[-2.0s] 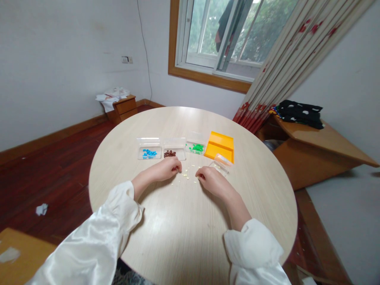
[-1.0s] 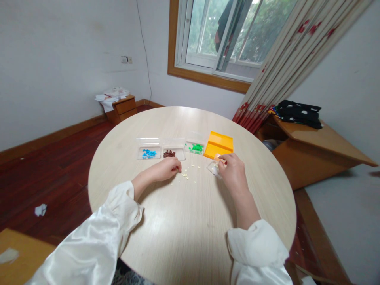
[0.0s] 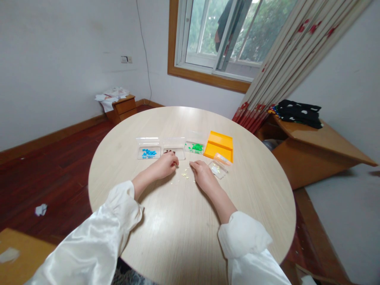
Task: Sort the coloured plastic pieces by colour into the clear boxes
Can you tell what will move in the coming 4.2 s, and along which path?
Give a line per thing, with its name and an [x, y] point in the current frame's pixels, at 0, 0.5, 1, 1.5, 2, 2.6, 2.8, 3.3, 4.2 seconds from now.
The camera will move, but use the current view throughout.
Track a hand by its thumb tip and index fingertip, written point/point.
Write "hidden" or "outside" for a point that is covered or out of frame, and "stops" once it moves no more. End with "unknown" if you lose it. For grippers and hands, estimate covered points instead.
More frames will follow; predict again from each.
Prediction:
small clear box of pale yellow pieces: [219, 168] [219, 168] [219, 168] [214, 167] [212, 165] [192, 168] [190, 168] [180, 165] [171, 152]
left hand: [173, 166]/[178, 168] [175, 167]/[178, 169] [177, 166]/[178, 172] [178, 167]/[179, 172] [181, 162]/[183, 166] [187, 163]/[189, 164] [184, 158]/[185, 155] [182, 154]/[180, 158] [168, 145]/[168, 150]
right hand: [195, 167]/[189, 166] [197, 169]/[191, 171] [219, 160]/[212, 161] [222, 158]/[220, 154] [224, 161]/[221, 165] [202, 162]/[199, 166] [202, 161]/[198, 165] [199, 159]/[197, 154] [185, 177]/[179, 176]

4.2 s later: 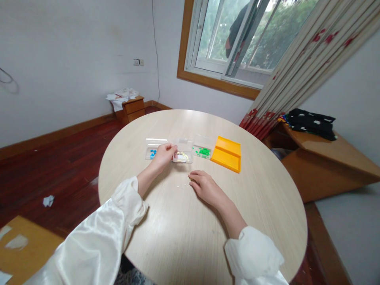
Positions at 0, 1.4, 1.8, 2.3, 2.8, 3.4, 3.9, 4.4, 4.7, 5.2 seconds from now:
small clear box of pale yellow pieces: [183, 155] [185, 161] [186, 162] [188, 165] [191, 169] [186, 159] [185, 159] [189, 168] [190, 167] [198, 169]
left hand: [177, 147]/[177, 153] [181, 153]/[180, 158] [181, 154]/[181, 159] [183, 157]/[182, 161] [187, 161]/[186, 165] [180, 151]/[180, 155] [179, 150]/[179, 156] [185, 157]/[184, 161] [186, 158]/[185, 162] [183, 171]/[183, 172]
right hand: [192, 181]/[186, 179] [200, 174]/[197, 173] [195, 181]/[192, 184] [201, 171]/[199, 174] [203, 168]/[197, 168] [203, 187]/[201, 188] [195, 179]/[194, 181] [197, 171]/[194, 169] [195, 174]/[194, 177] [202, 176]/[203, 179]

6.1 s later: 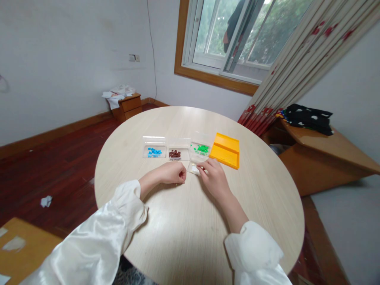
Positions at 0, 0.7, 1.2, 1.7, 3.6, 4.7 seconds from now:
yellow plastic case: [226, 150] [226, 150] [226, 150] [226, 150] [232, 168] [238, 193]
left hand: [181, 181]/[181, 184] [190, 163]/[192, 164] [182, 151]/[177, 159] [182, 153]/[178, 160] [181, 155]/[180, 159] [177, 154]/[177, 158]
right hand: [198, 167]/[195, 169] [207, 163]/[202, 160] [177, 186]/[176, 187] [206, 162]/[202, 161] [245, 164]/[245, 161] [226, 199]/[226, 181]

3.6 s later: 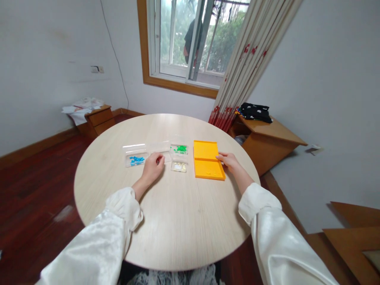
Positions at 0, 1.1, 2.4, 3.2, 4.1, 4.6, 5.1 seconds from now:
clear box of green pieces: [179, 148] [179, 148] [178, 150] [180, 149] [213, 152] stops
yellow plastic case: [208, 160] [212, 177] [215, 156] stops
left hand: [163, 158]/[163, 161] [159, 158]/[160, 161] [159, 158]/[161, 160] [159, 158]/[161, 161] [159, 158]/[160, 160] [159, 162]/[163, 161] [149, 157]/[152, 153]
right hand: [217, 155]/[216, 153] [207, 186]/[204, 172] [179, 152]/[175, 147] [181, 153]/[177, 144] [211, 160]/[212, 148] [168, 155]/[166, 138] [165, 161]/[160, 152]

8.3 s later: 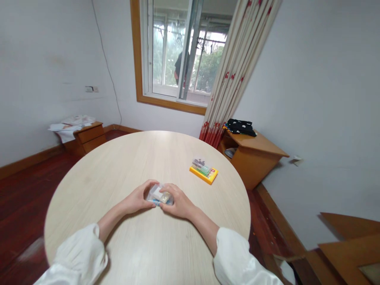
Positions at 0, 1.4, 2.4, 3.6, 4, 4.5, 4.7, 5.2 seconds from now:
clear box of blue pieces: [157, 198] [203, 162] [203, 164] [200, 164] [184, 169] [163, 165] [160, 161] [158, 150]
clear box of brown pieces: [201, 165] [201, 165] [201, 165] [199, 168] [183, 174] [162, 171] [159, 167] [156, 158]
clear box of green pieces: [202, 169] [202, 169] [202, 169] [198, 172] [182, 178] [162, 175] [160, 172] [157, 164]
small clear box of pale yellow pieces: [162, 195] [205, 156] [206, 157] [203, 158] [186, 162] [165, 158] [163, 154] [174, 143]
left hand: [157, 204]/[159, 185] [152, 190]/[152, 178] [149, 191]/[149, 180] [148, 189]/[146, 179] [156, 175]/[154, 171] [157, 159]/[162, 162] [154, 156]/[159, 158] [151, 148]/[155, 150]
right hand: [161, 205]/[158, 192] [203, 167]/[205, 153] [201, 175]/[214, 157] [197, 172]/[211, 156] [181, 182]/[195, 158] [160, 180]/[174, 150] [158, 169]/[172, 145] [176, 148]/[178, 145]

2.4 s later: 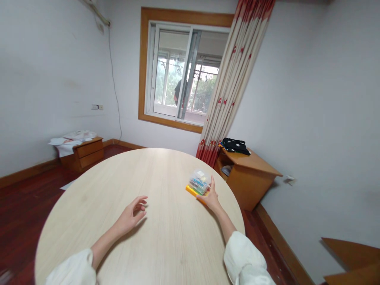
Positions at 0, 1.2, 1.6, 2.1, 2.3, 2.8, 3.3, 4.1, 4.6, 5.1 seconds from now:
clear box of blue pieces: [199, 184] [196, 185] [180, 190] [161, 185] [159, 181] [157, 171] [154, 167] [166, 164] [169, 154] [184, 153]
clear box of brown pieces: [198, 187] [195, 189] [179, 195] [160, 192] [158, 188] [156, 179] [152, 176] [164, 172] [166, 160] [151, 144]
clear box of green pieces: [197, 190] [194, 193] [178, 199] [160, 195] [158, 192] [156, 184] [152, 181] [164, 177] [165, 167] [153, 152]
small clear box of pale yellow pieces: [201, 177] [198, 179] [183, 183] [164, 179] [161, 175] [172, 166] [173, 202] stops
left hand: [146, 212]/[147, 200] [145, 210]/[143, 199] [154, 196]/[152, 190] [156, 179]/[160, 182] [154, 176]/[158, 179] [151, 169]/[154, 171] [147, 165]/[149, 168] [157, 160]/[160, 163] [164, 158]/[160, 151] [144, 144]/[147, 144]
right hand: [197, 196]/[209, 177] [193, 192]/[206, 177] [177, 203]/[191, 179] [157, 200]/[172, 171] [156, 190]/[170, 166] [173, 170]/[176, 166] [176, 206]/[177, 198] [165, 169]/[170, 155] [173, 156]/[174, 150] [189, 152]/[189, 147]

